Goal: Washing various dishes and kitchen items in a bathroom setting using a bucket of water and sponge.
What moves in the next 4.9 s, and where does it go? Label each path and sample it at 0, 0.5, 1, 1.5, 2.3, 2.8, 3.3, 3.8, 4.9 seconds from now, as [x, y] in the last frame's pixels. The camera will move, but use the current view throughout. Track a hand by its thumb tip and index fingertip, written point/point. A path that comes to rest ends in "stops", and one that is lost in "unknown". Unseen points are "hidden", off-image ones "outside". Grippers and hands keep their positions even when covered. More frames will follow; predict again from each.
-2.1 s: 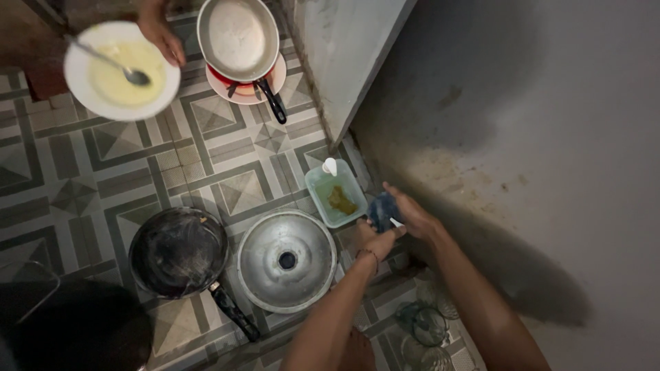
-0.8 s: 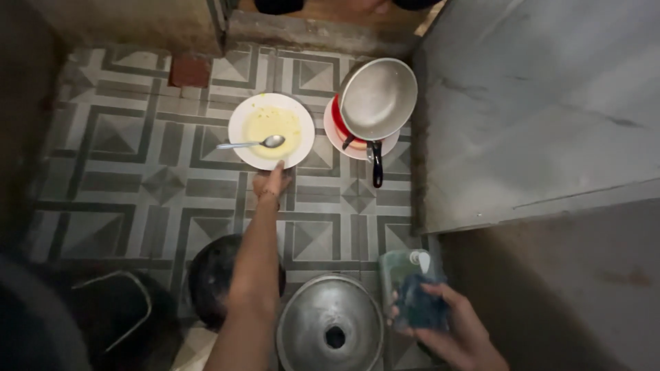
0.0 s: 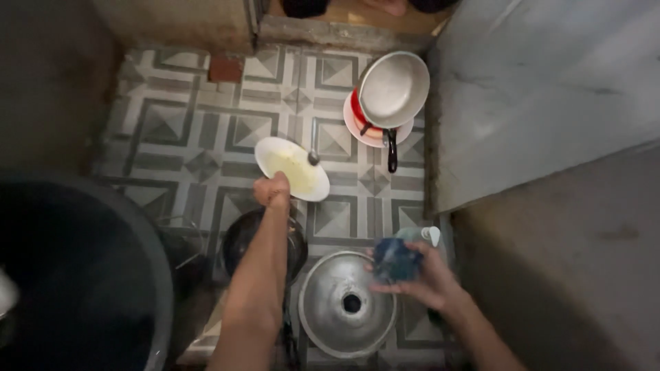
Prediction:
white plate: [292, 169] [381, 215] [460, 284] [448, 320] outside outside [367, 308] outside [410, 346]
blue sponge: [396, 261] [397, 166] [411, 174] [380, 166] [370, 187] [323, 220] [319, 281] [358, 238] [342, 305]
left hand: [277, 174]/[272, 181] [325, 182]/[336, 172] [340, 223]/[368, 184] [323, 247]/[342, 194] [321, 274]/[345, 203] [324, 265]/[343, 200] [287, 269]/[322, 193] [286, 288]/[314, 205] [296, 299]/[327, 213]
right hand: [405, 240]/[375, 243] [395, 171]/[397, 151] [386, 206]/[391, 156] [344, 196]/[366, 139] [342, 226]/[363, 155] [331, 242]/[342, 165] [334, 300]/[307, 207] [343, 292]/[332, 221] [339, 364]/[322, 246]

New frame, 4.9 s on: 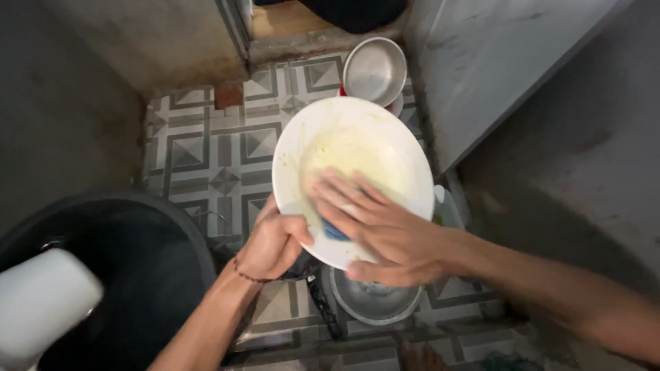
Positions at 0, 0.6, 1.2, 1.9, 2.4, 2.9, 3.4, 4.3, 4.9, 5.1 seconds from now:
white plate: [353, 182] [354, 181] [352, 172] [357, 194] [361, 198] [336, 193] [340, 191] [322, 193] [341, 180] [326, 189]
blue sponge: [338, 224] [322, 167] [294, 211] [372, 135] [322, 146] [310, 208] [309, 207] [348, 187] [313, 207] [355, 175]
left hand: [307, 235]/[322, 170] [328, 242]/[326, 172] [282, 189]/[318, 160] [303, 242]/[325, 178] [325, 249]/[327, 175] [301, 220]/[293, 169] [305, 233]/[300, 180] [283, 236]/[296, 178] [299, 224]/[303, 168] [291, 242]/[300, 171]
right hand: [342, 265]/[316, 185] [313, 198]/[324, 123] [299, 259]/[274, 171] [348, 193]/[344, 117] [318, 150]/[333, 97] [308, 225]/[300, 181] [310, 227]/[298, 164] [338, 249]/[316, 182] [312, 249]/[294, 172] [343, 244]/[327, 165]

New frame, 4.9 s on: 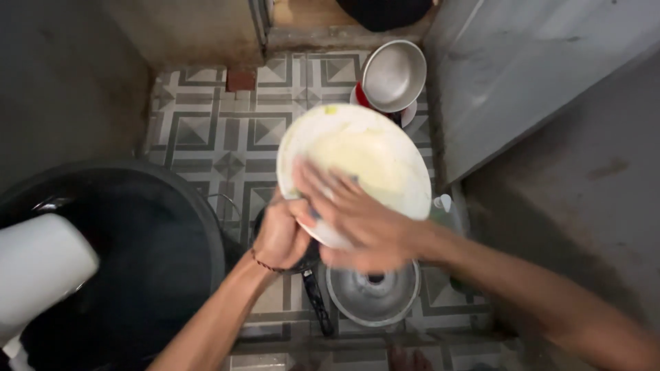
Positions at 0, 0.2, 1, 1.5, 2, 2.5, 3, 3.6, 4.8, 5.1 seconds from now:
white plate: [354, 177] [339, 184] [369, 203] [374, 195] [374, 188] [361, 172] [381, 189] [344, 182] [360, 177] [345, 166]
blue sponge: [328, 201] [371, 173] [374, 171] [351, 175] [325, 191] [322, 226] [345, 156] [375, 201] [345, 200] [376, 164]
left hand: [308, 216]/[315, 160] [299, 233]/[314, 163] [328, 239]/[338, 181] [332, 226]/[350, 178] [325, 208]/[350, 170] [286, 170]/[321, 158] [319, 230]/[347, 178] [297, 208]/[305, 152] [304, 164]/[330, 185] [288, 159]/[322, 181]
right hand: [325, 243]/[310, 164] [352, 242]/[342, 161] [352, 233]/[351, 155] [340, 233]/[332, 157] [316, 221]/[312, 142] [325, 325]/[285, 227] [333, 224]/[324, 141] [368, 253]/[361, 178] [330, 234]/[332, 190] [373, 180]/[373, 141]

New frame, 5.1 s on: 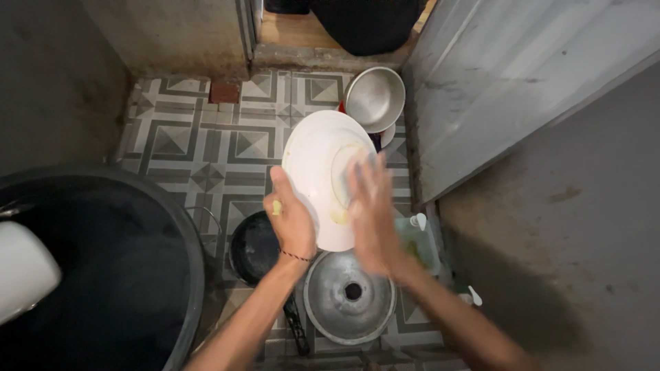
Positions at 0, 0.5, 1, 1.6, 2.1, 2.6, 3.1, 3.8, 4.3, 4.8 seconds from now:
white plate: [330, 180] [348, 170] [348, 195] [341, 184] [324, 178] [340, 191] [322, 183] [338, 206] [334, 210] [330, 220]
blue sponge: [361, 180] [354, 206] [331, 175] [389, 155] [378, 154] [364, 134] [364, 162] [346, 152] [323, 180] [345, 211]
left hand: [273, 172]/[306, 194] [296, 177]/[323, 209] [293, 180]/[326, 193] [277, 169]/[308, 188] [249, 171]/[294, 181] [285, 179]/[290, 222] [271, 181]/[292, 218] [314, 194]/[314, 224] [290, 191]/[319, 215] [343, 253]/[345, 248]
right hand: [358, 196]/[359, 157] [359, 228]/[372, 175] [316, 229]/[314, 164] [408, 180]/[396, 128] [385, 182]/[384, 135] [382, 159]/[354, 116] [365, 200]/[365, 140] [369, 182]/[352, 123] [326, 217]/[309, 158] [358, 201]/[338, 205]

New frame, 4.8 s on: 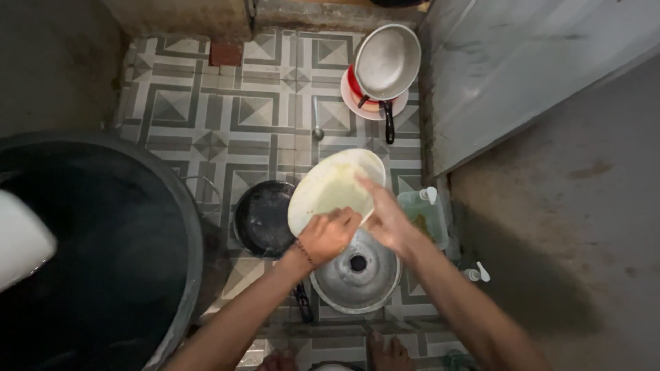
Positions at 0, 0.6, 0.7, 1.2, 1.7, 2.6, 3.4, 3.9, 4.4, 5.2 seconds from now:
white plate: [336, 193] [285, 209] [283, 209] [270, 217] stops
metal spoon: [317, 121] [317, 121] [317, 121] [317, 121] [324, 100] [383, 201] [385, 187] [381, 191] [390, 192] [381, 185]
blue sponge: [352, 184] [363, 201] [374, 193] [372, 166] [408, 179] [385, 173] [399, 151] [390, 169] [420, 147] [397, 143]
left hand: [349, 227]/[350, 222] [310, 234]/[310, 229] [306, 237]/[306, 233] [318, 149]/[308, 157] [311, 126]/[308, 128] [390, 150]/[387, 131] [367, 201]/[358, 218] [367, 203]/[358, 219] [373, 215]/[367, 231] [371, 208]/[367, 232]
right hand: [366, 173]/[345, 177] [350, 194]/[353, 197] [366, 183]/[365, 186] [382, 148]/[364, 140] [426, 167]/[404, 162] [380, 165]/[376, 159] [394, 151]/[387, 147] [392, 161]/[383, 151] [416, 139]/[406, 134] [396, 138]/[387, 138]

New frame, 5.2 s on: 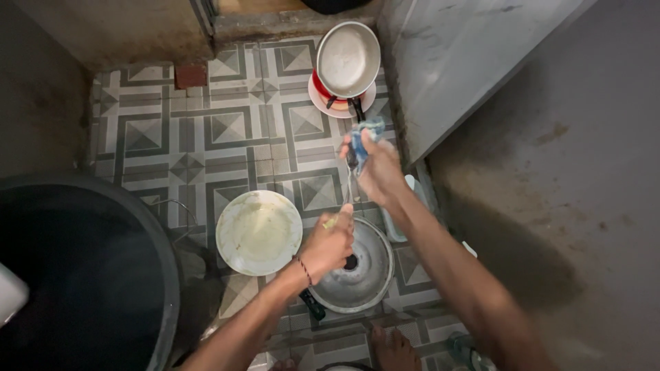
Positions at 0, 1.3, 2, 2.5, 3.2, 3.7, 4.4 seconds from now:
metal spoon: [350, 183] [351, 161] [339, 184] [273, 197] [267, 232] [264, 222] [264, 222]
blue sponge: [364, 141] [348, 172] [342, 200] [315, 255] [345, 224] [328, 192] [383, 215]
left hand: [349, 208]/[349, 233] [345, 199]/[337, 230] [323, 215]/[343, 196] [260, 172]/[268, 176] [264, 233]/[256, 230] [291, 210]/[292, 209] [320, 189]/[323, 189]
right hand: [362, 136]/[354, 137] [352, 150]/[345, 157] [335, 191]/[336, 206] [306, 250]/[313, 263] [344, 209]/[336, 216] [327, 186]/[332, 181] [373, 208]/[383, 199]

